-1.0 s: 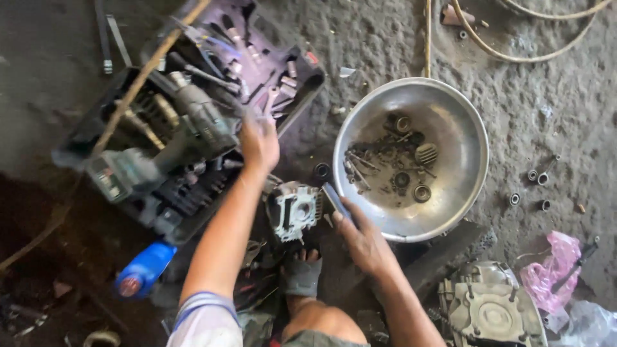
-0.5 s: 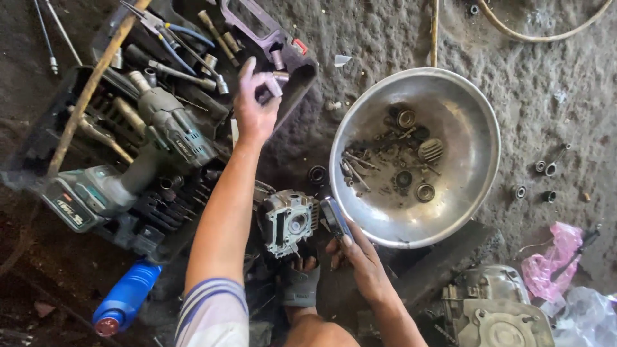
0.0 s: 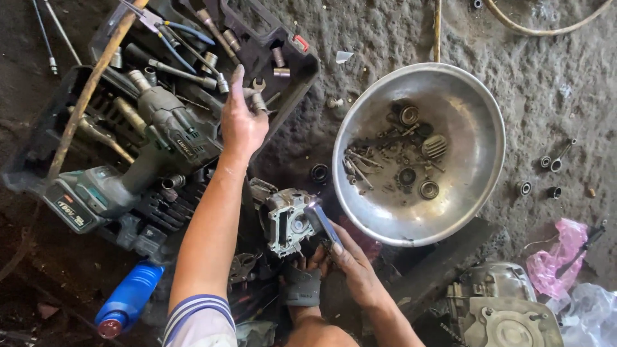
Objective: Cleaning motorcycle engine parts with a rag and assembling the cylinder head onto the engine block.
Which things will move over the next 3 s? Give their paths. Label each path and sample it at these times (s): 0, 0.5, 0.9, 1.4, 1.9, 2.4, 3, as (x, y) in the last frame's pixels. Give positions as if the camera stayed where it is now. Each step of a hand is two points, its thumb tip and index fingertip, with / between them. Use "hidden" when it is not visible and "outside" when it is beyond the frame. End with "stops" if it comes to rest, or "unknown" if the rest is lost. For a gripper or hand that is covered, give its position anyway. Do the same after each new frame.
keypad phone with flashlight: (324, 227) (335, 233) (332, 235) (343, 232) (320, 244) (323, 251) (345, 250)
small chrome socket: (258, 102) (269, 100) (278, 99) stops
large chrome socket: (209, 62) (209, 62) (226, 62) (251, 63) (165, 49) (263, 92) (263, 92)
left hand: (263, 107)/(242, 68) (294, 86)/(285, 51) (211, 71)/(198, 48) (244, 73)/(231, 45) (174, 66)/(137, 42) (187, 79)/(181, 61) (140, 47)/(117, 12)
right hand: (335, 245)/(320, 217) (344, 248)/(331, 228) (344, 247)/(327, 225) (357, 250)/(333, 223) (338, 260)/(312, 242) (337, 262)/(312, 251) (358, 260)/(333, 246)

